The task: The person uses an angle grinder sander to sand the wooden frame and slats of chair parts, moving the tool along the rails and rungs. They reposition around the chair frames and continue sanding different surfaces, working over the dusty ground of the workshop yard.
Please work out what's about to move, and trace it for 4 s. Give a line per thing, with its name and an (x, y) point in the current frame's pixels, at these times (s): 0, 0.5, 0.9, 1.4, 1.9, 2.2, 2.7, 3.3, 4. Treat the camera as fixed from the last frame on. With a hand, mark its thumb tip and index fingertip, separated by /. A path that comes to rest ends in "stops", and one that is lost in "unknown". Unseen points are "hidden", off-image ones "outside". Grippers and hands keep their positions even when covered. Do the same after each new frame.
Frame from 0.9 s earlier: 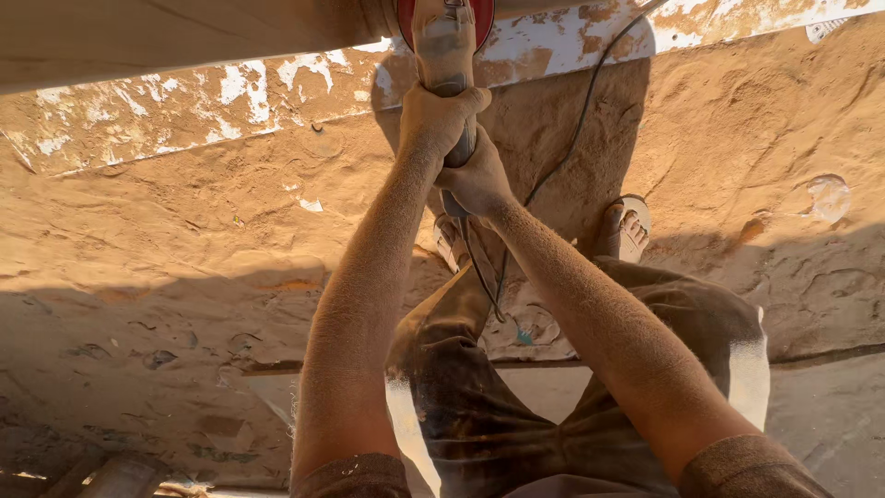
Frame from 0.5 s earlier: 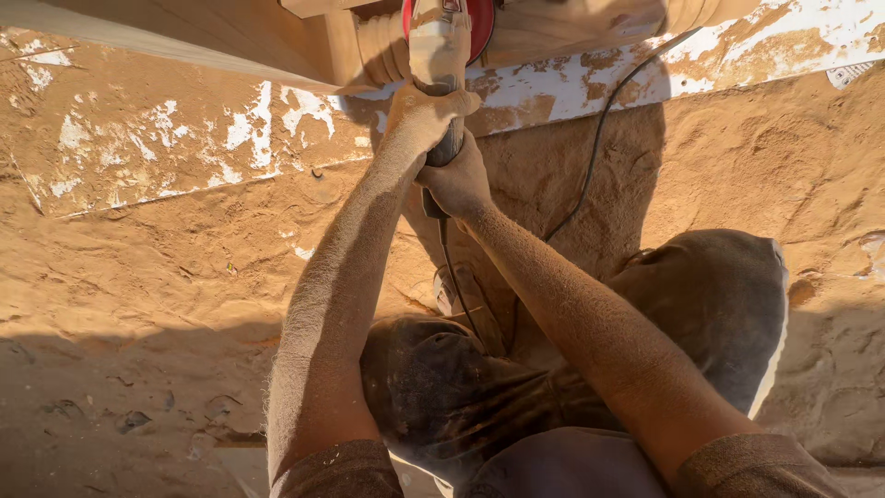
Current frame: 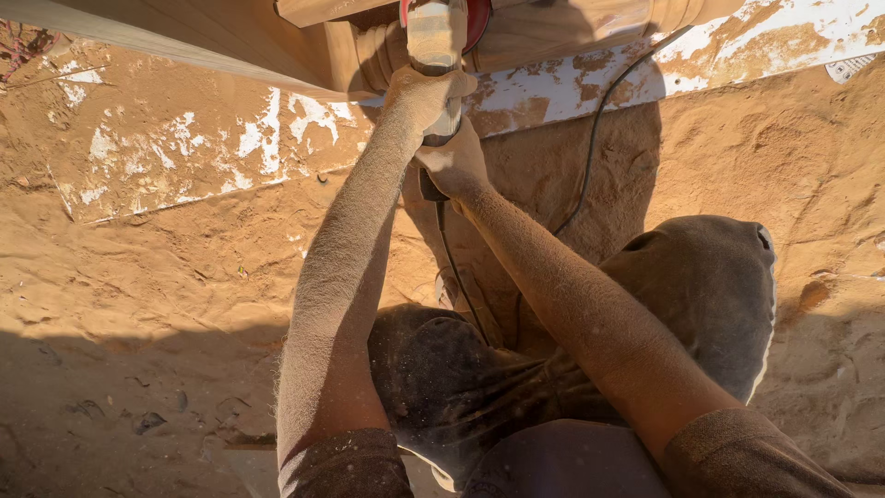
angle grinder with red sanding disc: (438, 58) (437, 61) (429, 62) (441, 65) (431, 67) (440, 71) (474, 105) (555, 90) (499, 101)
left hand: (472, 84)/(452, 82) (460, 85)/(438, 96) (456, 89)/(440, 88) (469, 90)/(448, 93) (455, 90)/(436, 93) (464, 94)/(448, 103) (504, 127)/(475, 134) (530, 129)/(505, 131) (522, 132)/(502, 127)
right hand: (403, 146)/(428, 117) (406, 148)/(420, 112) (405, 149)/(411, 119) (408, 150)/(418, 130) (403, 158)/(411, 127) (414, 165)/(432, 131) (448, 200)/(465, 166) (509, 180)/(523, 157) (468, 196)/(480, 168)

